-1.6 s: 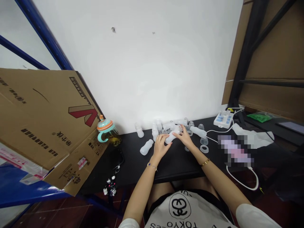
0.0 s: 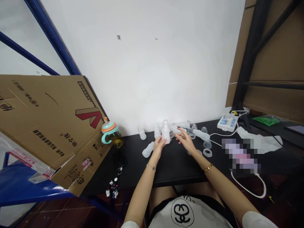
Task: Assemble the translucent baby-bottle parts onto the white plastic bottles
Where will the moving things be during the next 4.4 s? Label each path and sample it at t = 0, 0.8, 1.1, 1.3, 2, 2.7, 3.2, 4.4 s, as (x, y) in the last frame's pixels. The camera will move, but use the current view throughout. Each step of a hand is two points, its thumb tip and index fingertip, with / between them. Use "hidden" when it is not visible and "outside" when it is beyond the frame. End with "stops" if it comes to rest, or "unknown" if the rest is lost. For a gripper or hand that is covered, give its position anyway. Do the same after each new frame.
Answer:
white baby bottle with clear cap: (166, 132) (134, 136) (137, 137) stops
left hand: (167, 139)/(167, 135) (139, 138)/(134, 138) (141, 142)/(136, 140) (141, 143)/(137, 141) (140, 141)/(128, 139) (161, 142)/(160, 148) (160, 139)/(152, 132) (160, 138)/(158, 135)
right hand: (176, 135)/(177, 128) (175, 136)/(175, 131) (175, 137)/(175, 133) (174, 138)/(174, 134) (175, 139)/(174, 135) (175, 140)/(174, 139) (176, 138)/(175, 138) (192, 134)/(190, 133)

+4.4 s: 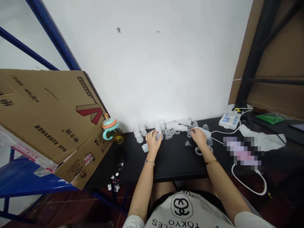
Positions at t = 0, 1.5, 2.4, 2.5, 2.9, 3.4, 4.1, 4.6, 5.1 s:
clear silicone nipple: (190, 134) (174, 135) (174, 139) (174, 139) (173, 138) (177, 137) (174, 139) (176, 143) (176, 144)
left hand: (160, 134)/(158, 132) (171, 139)/(170, 138) (171, 140)/(172, 140) (171, 140)/(172, 139) (170, 139)/(170, 138) (172, 140)/(171, 137) (171, 140)/(172, 139) (171, 141)/(171, 140) (170, 140)/(170, 141)
right hand: (193, 132)/(191, 130) (176, 135)/(175, 136) (176, 135)/(174, 133) (175, 135)/(173, 134) (175, 136)/(174, 135) (177, 133)/(179, 135) (175, 136)/(175, 136) (177, 140)/(175, 141) (183, 132)/(181, 133)

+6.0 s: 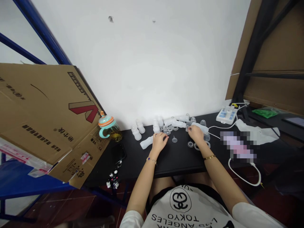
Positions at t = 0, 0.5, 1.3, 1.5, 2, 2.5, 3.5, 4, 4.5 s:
translucent screw collar ring: (188, 129) (175, 130) (171, 134) (171, 134) (170, 133) (172, 135) (172, 134) (170, 132) (168, 132)
left hand: (168, 137)/(168, 137) (172, 137)/(168, 129) (172, 138)/(170, 130) (173, 138)/(170, 131) (171, 137)/(169, 130) (173, 139)/(171, 130) (170, 138)/(172, 136) (168, 137)/(170, 135) (167, 136)/(168, 134)
right hand: (190, 130)/(188, 130) (178, 129)/(178, 128) (174, 134)/(174, 133) (174, 134)/(174, 134) (171, 137)/(171, 136) (174, 132)/(175, 130) (174, 133)/(176, 131) (175, 131)/(176, 131) (174, 139)/(174, 138)

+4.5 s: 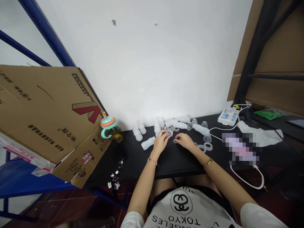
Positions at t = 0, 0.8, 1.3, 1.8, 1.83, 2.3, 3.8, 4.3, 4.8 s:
clear silicone nipple: (175, 141) (176, 134) (176, 133) (173, 134) (173, 134) (173, 135) (170, 136) (168, 138) (165, 140)
translucent screw collar ring: (170, 133) (170, 134) (170, 133) (171, 134) (171, 134) (173, 136) (169, 138) (169, 139) (166, 141)
right hand: (175, 140)/(175, 139) (175, 132)/(177, 133) (175, 135)/(176, 133) (175, 136)/(175, 133) (175, 136)/(175, 133) (174, 136)/(175, 132) (174, 138)/(172, 136) stops

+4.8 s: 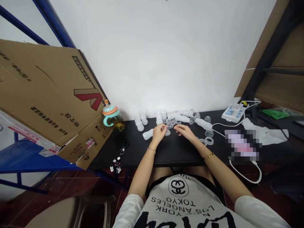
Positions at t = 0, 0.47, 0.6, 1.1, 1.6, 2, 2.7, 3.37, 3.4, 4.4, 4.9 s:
clear silicone nipple: (167, 132) (171, 131) (172, 132) (173, 131) (172, 131) (171, 131) (174, 128) (173, 130) stops
translucent screw collar ring: (167, 132) (171, 132) (172, 132) (173, 131) (172, 132) (171, 132) (174, 129) (173, 131) stops
left hand: (167, 125)/(167, 129) (170, 127)/(169, 130) (170, 127)/(170, 130) (169, 126)/(169, 129) (171, 127)/(170, 131) (170, 127)/(170, 130) (171, 127)/(171, 125) (171, 131)/(172, 128) stops
right hand: (174, 128)/(173, 128) (172, 135)/(170, 129) (172, 137)/(169, 128) (171, 134)/(171, 129) (171, 134)/(172, 132) (172, 131)/(169, 129) (175, 128)/(173, 127) stops

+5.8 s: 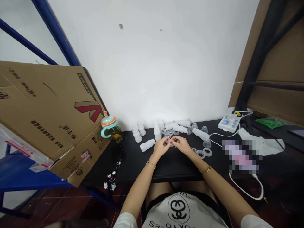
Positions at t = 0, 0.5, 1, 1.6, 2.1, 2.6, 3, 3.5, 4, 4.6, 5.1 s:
clear silicone nipple: (171, 142) (171, 141) (171, 142) (171, 142) (169, 137) (169, 133) (168, 135) stops
translucent screw collar ring: (171, 143) (171, 143) (171, 143) (171, 143) (169, 138) (170, 133) (168, 136) stops
left hand: (170, 141)/(171, 140) (170, 142)/(170, 140) (171, 142)/(170, 141) (170, 142)/(171, 141) (167, 137)/(167, 136) (169, 133)/(169, 132) (167, 136)/(167, 134) stops
right hand: (171, 141)/(171, 141) (171, 141)/(171, 141) (171, 141)/(171, 141) (171, 141)/(171, 142) (169, 137)/(168, 136) (171, 132)/(168, 130) (170, 136)/(168, 133) stops

